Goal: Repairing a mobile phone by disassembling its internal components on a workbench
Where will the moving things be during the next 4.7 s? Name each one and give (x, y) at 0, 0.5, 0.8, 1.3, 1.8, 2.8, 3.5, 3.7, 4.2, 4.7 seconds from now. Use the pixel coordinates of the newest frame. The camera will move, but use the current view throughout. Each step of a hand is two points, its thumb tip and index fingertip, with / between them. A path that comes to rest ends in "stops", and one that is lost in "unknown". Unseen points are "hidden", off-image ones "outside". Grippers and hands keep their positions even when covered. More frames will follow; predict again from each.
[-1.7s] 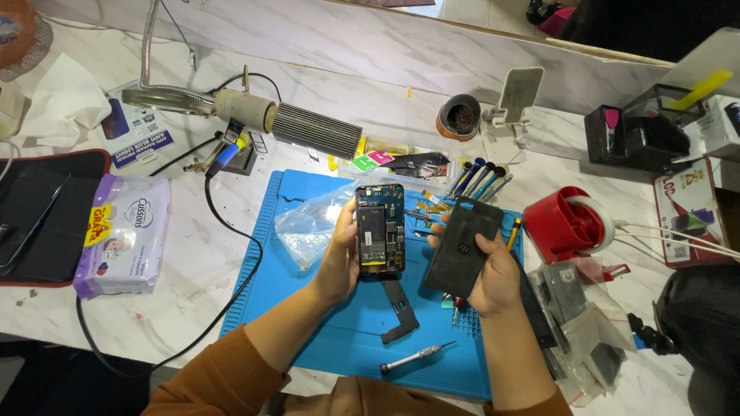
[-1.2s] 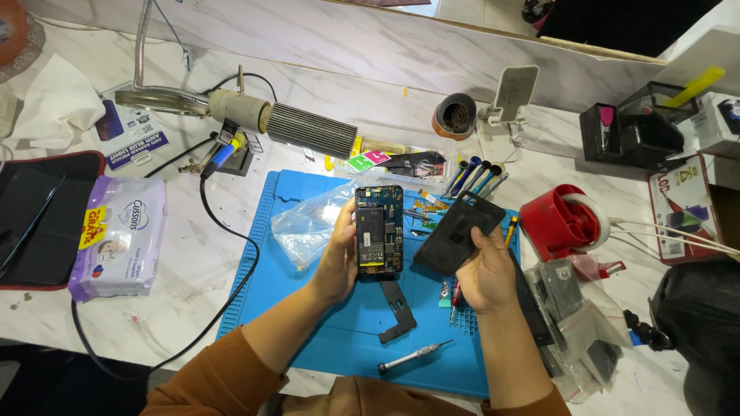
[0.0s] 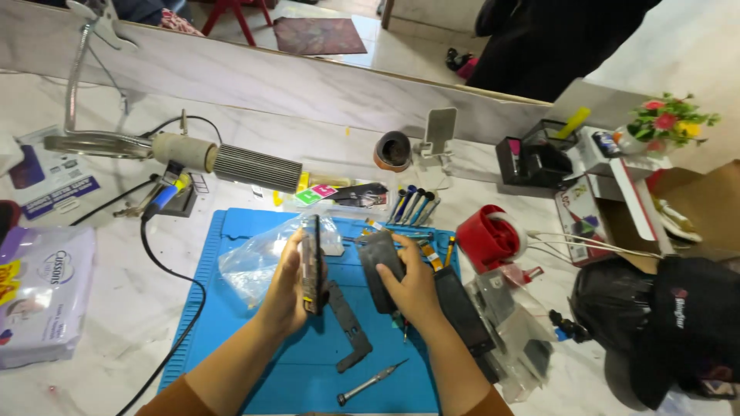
opened black smartphone: (311, 263) (283, 258) (279, 258) (283, 258) (282, 258) (302, 262) (335, 266) (334, 268) (346, 281) (334, 253)
dark phone back cover with logo: (380, 269) (376, 264) (385, 248) (387, 247) (391, 245) (385, 247) (373, 261) (367, 259) (351, 277) (372, 258)
left hand: (297, 253)/(309, 229) (256, 237)/(307, 224) (249, 236)/(303, 216) (250, 237)/(304, 214) (247, 236)/(309, 218) (291, 242)/(315, 226) (311, 247)/(315, 227) (320, 255)/(321, 230) (337, 281)/(333, 235) (327, 261)/(314, 220)
right hand: (379, 269)/(391, 239) (395, 263)/(397, 236) (403, 256)/(408, 234) (404, 255)/(406, 238) (408, 252)/(404, 240) (404, 252)/(399, 238) (391, 260)/(390, 244) (382, 262)/(382, 242) (367, 279)/(372, 256) (389, 266)/(391, 244)

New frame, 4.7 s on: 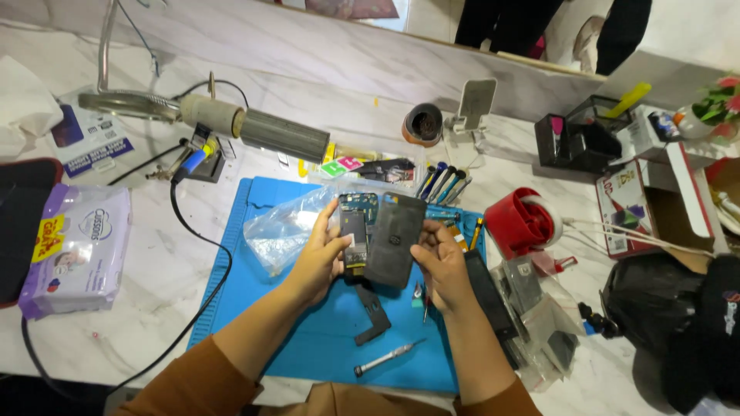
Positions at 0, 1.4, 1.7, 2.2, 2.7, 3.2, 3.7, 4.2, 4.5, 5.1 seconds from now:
opened black smartphone: (357, 233) (336, 214) (350, 225) (368, 244) (371, 250) (373, 253) (371, 251) (374, 253) stops
black plastic inner phone frame: (373, 312) (369, 267) (375, 256) (378, 243) (371, 245) (374, 248) (370, 245) (376, 246) stops
left hand: (350, 241)/(339, 199) (327, 228)/(325, 201) (344, 247)/(341, 210) (361, 261)/(360, 226) (361, 265)/(361, 229) (362, 258)/(363, 226) (359, 247)/(359, 221) (360, 250)/(364, 226) stops
right hand: (412, 250)/(416, 228) (377, 278)/(386, 268) (384, 265)/(395, 255) (385, 262)/(397, 251) (380, 265)/(390, 254) (378, 265)/(388, 256) (381, 264)/(390, 246) (382, 259)/(392, 237) (381, 258)/(392, 237) (379, 261)/(388, 241)

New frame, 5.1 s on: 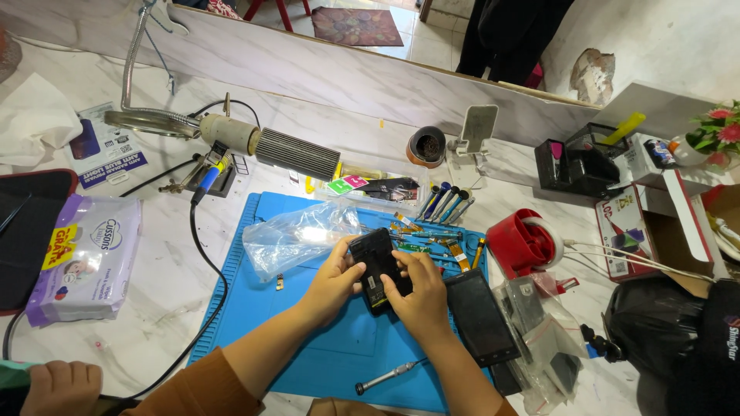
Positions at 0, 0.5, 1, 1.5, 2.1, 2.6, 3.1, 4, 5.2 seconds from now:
opened black smartphone: (379, 270) (379, 272) (379, 271) (377, 275) (376, 277) (379, 276) (378, 275) (378, 282) (385, 304)
black plastic inner phone frame: (384, 263) (384, 264) (383, 263) (383, 266) (382, 266) (385, 267) (383, 266) (386, 270) (396, 297)
left hand: (363, 264)/(370, 239) (362, 264)/(371, 239) (362, 263)/(370, 241) (354, 252)/(367, 244) (357, 249)/(371, 244) (364, 269)/(369, 246) (361, 259)/(371, 244) (365, 256)/(375, 260) (379, 276)/(382, 284)
right hand: (384, 275)/(393, 255) (385, 274)/(394, 254) (386, 274)/(396, 254) (382, 279)/(394, 259) (386, 276)/(393, 261) (387, 278)/(398, 256) (386, 280)/(394, 259) (384, 276)/(393, 277) (394, 272)/(397, 266)

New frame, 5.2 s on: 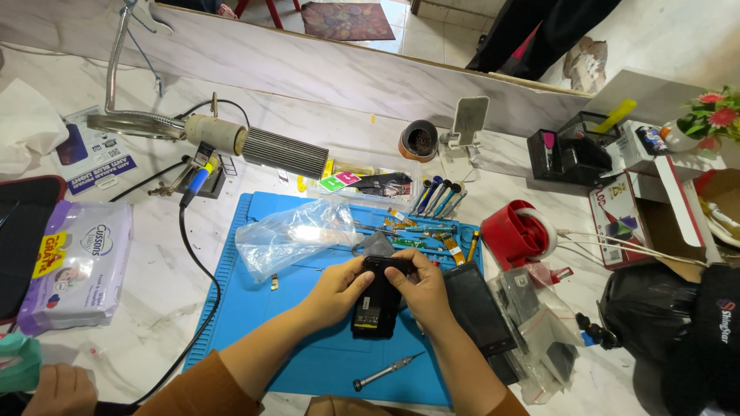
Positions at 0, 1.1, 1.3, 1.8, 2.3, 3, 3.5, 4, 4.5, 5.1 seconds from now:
black plastic inner phone frame: (388, 291) (380, 271) (378, 272) (379, 269) (381, 272) (385, 275) (392, 288) (392, 286) (379, 297) (380, 300)
left hand: (372, 271)/(374, 279) (366, 277)/(372, 260) (366, 277)/(373, 260) (368, 275)/(379, 266) (366, 268)/(370, 279) (370, 265)/(367, 275) (381, 295)/(374, 297) (381, 290)/(370, 299) (377, 274)/(377, 278) (376, 280)/(381, 280)
right hand: (386, 266)/(389, 260) (385, 275)/(399, 244) (386, 274)/(397, 245) (387, 273)/(399, 244) (388, 270)/(399, 245) (384, 272)/(398, 246) (382, 289)/(381, 274) (382, 281)/(387, 273) (387, 280)/(396, 306) (398, 280)/(396, 303)

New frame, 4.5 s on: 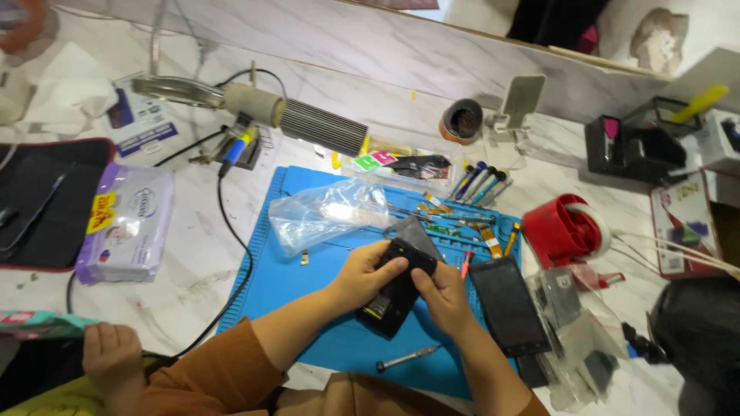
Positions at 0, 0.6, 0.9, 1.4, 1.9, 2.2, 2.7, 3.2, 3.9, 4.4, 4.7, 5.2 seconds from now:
opened black smartphone: (395, 289) (393, 294) (390, 292) (391, 288) (387, 272) (387, 271) (388, 268) (385, 263) (403, 252) (408, 247) (421, 240) (433, 246)
black plastic inner phone frame: (406, 283) (406, 286) (402, 285) (404, 274) (400, 262) (400, 260) (400, 259) (396, 254) (415, 245) (421, 240) (433, 233) (445, 239)
left hand: (405, 259)/(404, 263) (405, 266)/(408, 265) (402, 264)/(402, 268) (398, 258)/(399, 260) (389, 245)/(389, 251) (386, 245)/(389, 248) (386, 244)/(389, 248) (381, 237)/(385, 239) (395, 265)/(402, 225) (399, 271)/(412, 234) (406, 269)/(405, 262) (406, 271)/(395, 269)
right hand: (415, 267)/(422, 294) (427, 267)/(423, 290) (419, 270)/(422, 290) (404, 275)/(412, 296) (391, 280)/(404, 300) (386, 284)/(403, 299) (380, 293)/(395, 308) (375, 295)/(383, 294) (401, 284)/(392, 271) (398, 283)/(397, 259) (404, 275)/(409, 260) (408, 266)/(417, 260)

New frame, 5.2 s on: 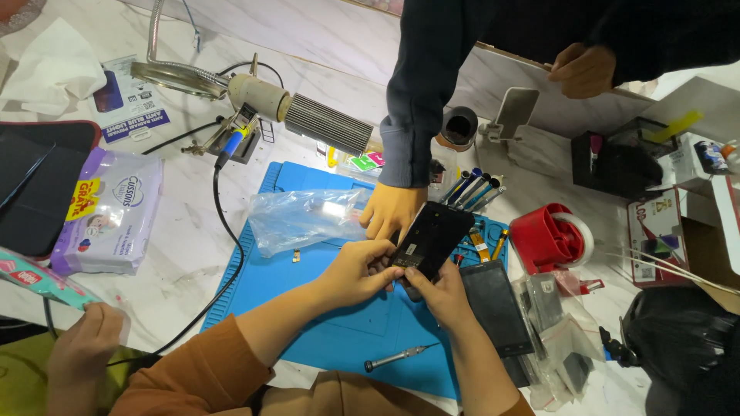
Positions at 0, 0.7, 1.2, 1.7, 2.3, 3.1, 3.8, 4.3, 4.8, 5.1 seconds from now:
opened black smartphone: (430, 247) (540, 236) (527, 236) (534, 237) (531, 237) (524, 235) (433, 250) (410, 276) (406, 285) (406, 287)
black plastic inner phone frame: (443, 240) (553, 239) (541, 238) (548, 239) (544, 238) (539, 236) (420, 242) (421, 270) (413, 281) (413, 283)
left hand: (404, 270)/(392, 268) (346, 235)/(360, 229) (345, 234)/(363, 232) (350, 235)/(367, 235) (330, 199)/(316, 161) (331, 217)/(339, 176) (396, 276)/(404, 266) (402, 274)/(406, 258) (402, 284)/(405, 272) (401, 285)/(404, 273)
right hand: (405, 266)/(414, 261) (509, 250)/(526, 238) (498, 252)/(522, 237) (503, 251)/(527, 238) (499, 255)/(521, 236) (491, 253)/(513, 235) (457, 245)/(472, 233) (420, 276)/(427, 261) (412, 290)/(414, 277) (412, 290)/(413, 277)

